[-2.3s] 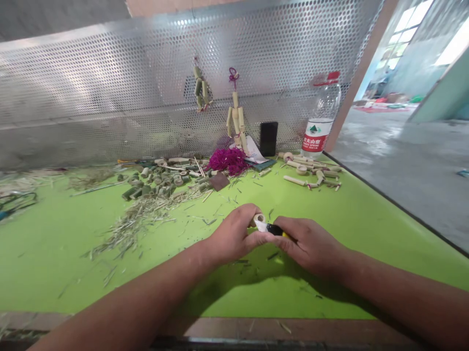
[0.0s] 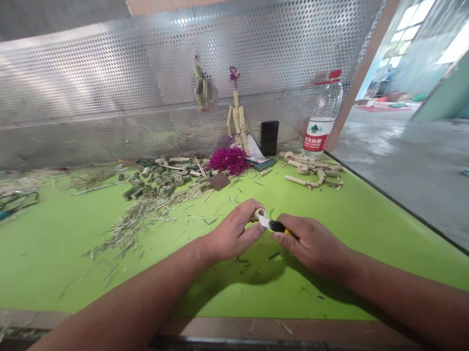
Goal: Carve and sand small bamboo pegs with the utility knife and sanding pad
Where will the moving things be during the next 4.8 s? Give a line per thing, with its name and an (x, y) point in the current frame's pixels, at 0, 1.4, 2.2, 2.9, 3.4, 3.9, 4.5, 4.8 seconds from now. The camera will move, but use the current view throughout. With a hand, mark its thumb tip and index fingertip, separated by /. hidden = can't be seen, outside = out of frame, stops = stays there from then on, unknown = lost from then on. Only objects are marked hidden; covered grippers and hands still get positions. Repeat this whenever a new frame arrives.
short hollow bamboo peg: (259, 214) (259, 219) (258, 220) (259, 208) (259, 210) (256, 217) (256, 224) (255, 224)
black and yellow utility knife: (278, 227) (278, 231) (280, 222) (282, 216) (278, 224) (277, 226) (276, 234) (275, 235)
left hand: (266, 224)/(263, 221) (276, 234)/(262, 226) (273, 229)/(268, 227) (265, 213)/(265, 219) (265, 217)/(263, 217) (274, 228)/(260, 221) (272, 236)/(255, 234) (272, 238)/(254, 237)
right hand: (272, 233)/(283, 240) (269, 238)/(282, 242) (272, 230)/(284, 236) (276, 223)/(288, 231) (271, 230)/(282, 237) (270, 232)/(282, 239) (268, 241)/(282, 245) (269, 241)/(283, 245)

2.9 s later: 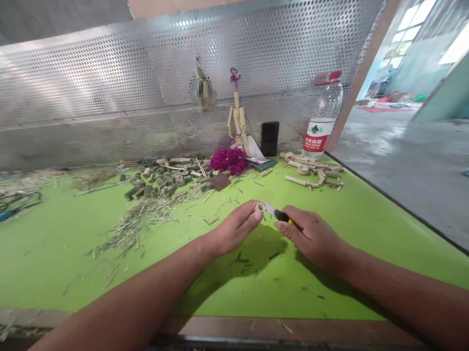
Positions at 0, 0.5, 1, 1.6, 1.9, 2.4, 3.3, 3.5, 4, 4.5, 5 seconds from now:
short hollow bamboo peg: (259, 209) (259, 211) (257, 217) (257, 224) (256, 224) (253, 221) (256, 227) (255, 228) (255, 212) (259, 211) (261, 215)
black and yellow utility knife: (282, 216) (278, 224) (278, 227) (276, 234) (276, 235) (277, 231) (275, 238) (275, 237) (284, 217) (278, 226) (275, 230)
left hand: (266, 213)/(266, 219) (265, 217)/(264, 217) (274, 228)/(260, 221) (273, 237)/(256, 234) (273, 238)/(255, 237) (274, 240)/(256, 226) (275, 252)/(255, 240) (276, 249)/(253, 242) (266, 224)/(259, 219) (267, 218)/(265, 219) (276, 238)/(264, 222)
right hand: (276, 223)/(288, 231) (272, 230)/(282, 237) (271, 232)/(282, 239) (268, 241)/(282, 245) (269, 241)/(283, 245) (269, 237)/(282, 243) (268, 247)/(283, 248) (269, 245)/(284, 248) (277, 225)/(289, 235) (272, 233)/(283, 240) (269, 236)/(281, 242)

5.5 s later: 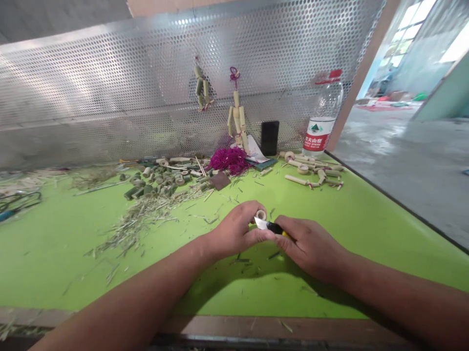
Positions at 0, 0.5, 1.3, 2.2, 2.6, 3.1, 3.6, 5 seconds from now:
left hand: (277, 233)/(263, 222) (279, 243)/(262, 226) (282, 245)/(261, 230) (263, 216)/(263, 213) (264, 217)/(268, 211) (277, 237)/(262, 219) (278, 242)/(260, 224) (262, 213)/(264, 213)

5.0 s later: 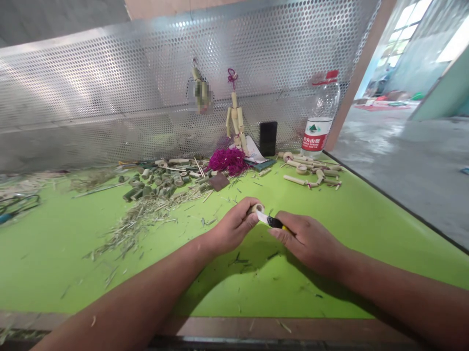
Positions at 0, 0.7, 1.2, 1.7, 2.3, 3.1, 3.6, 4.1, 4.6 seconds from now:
short hollow bamboo peg: (257, 209) (256, 215) (248, 204) (239, 196) (265, 219) (258, 211) (259, 212) (253, 207) (256, 211)
black and yellow utility knife: (276, 223) (275, 227) (282, 210) (289, 205) (277, 217) (276, 215) stops
left hand: (260, 213)/(262, 214) (274, 231)/(258, 223) (260, 208)/(257, 214) (244, 194)/(241, 193) (268, 223)/(272, 222) (268, 221)/(271, 204) (270, 219)/(266, 222) (262, 215)/(262, 212) (268, 220)/(264, 220)
right hand: (270, 229)/(282, 237) (270, 234)/(281, 239) (276, 217)/(287, 226) (277, 214)/(288, 217) (268, 227)/(271, 226) (270, 222)/(278, 226) (272, 221)/(282, 226) (269, 220)/(278, 226) (272, 218)/(283, 223)

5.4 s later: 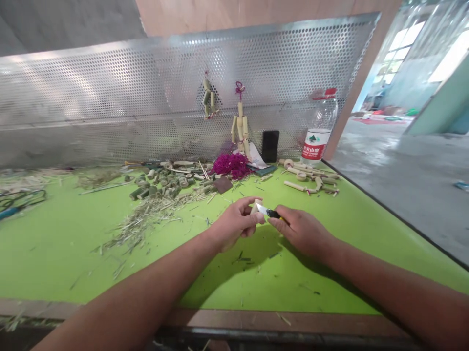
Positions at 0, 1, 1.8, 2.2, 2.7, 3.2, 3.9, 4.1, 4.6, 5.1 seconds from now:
short hollow bamboo peg: (256, 209) (263, 216) (259, 214) (260, 214) (267, 223) (261, 213) (261, 213) (262, 211) (260, 213) (264, 219)
black and yellow utility knife: (274, 214) (275, 217) (274, 216) (275, 214) (310, 181) (274, 213) (276, 213) (278, 210) (274, 215) (293, 191)
left hand: (265, 215)/(262, 200) (274, 223)/(268, 225) (271, 224)/(265, 223) (272, 225)/(266, 224) (272, 227)/(264, 237) (269, 215)/(265, 221) (270, 216)/(265, 225) (271, 215)/(266, 223) (269, 217)/(264, 221) (271, 221)/(265, 229)
right hand: (270, 219)/(278, 226) (271, 222)/(280, 227) (268, 221)/(278, 228) (272, 219)/(283, 224) (300, 189)/(307, 198) (269, 218)/(279, 224) (271, 220)/(281, 223) (276, 211)/(285, 216) (268, 219)/(278, 225) (290, 197)/(296, 207)

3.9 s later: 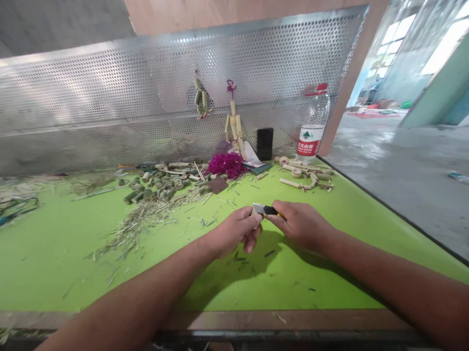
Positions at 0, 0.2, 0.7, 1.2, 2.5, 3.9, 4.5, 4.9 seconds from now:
short hollow bamboo peg: (255, 212) (256, 210) (254, 212) (258, 217) (257, 213) (262, 222) (255, 211) (261, 223)
black and yellow utility knife: (271, 211) (273, 208) (268, 213) (287, 188) (311, 175) (304, 178) (267, 212) (295, 180)
left hand: (264, 215)/(259, 223) (264, 214)/(261, 222) (263, 215)/(259, 220) (265, 219)/(260, 227) (262, 217)/(260, 225) (269, 227)/(267, 228) (267, 219)/(259, 223) (271, 231)/(266, 232)
right hand: (266, 218)/(277, 221) (270, 209)/(280, 214) (263, 218)/(273, 223) (284, 194)/(291, 205) (298, 180)/(304, 191) (294, 184)/(301, 193) (264, 219)/(274, 221) (291, 188)/(296, 196)

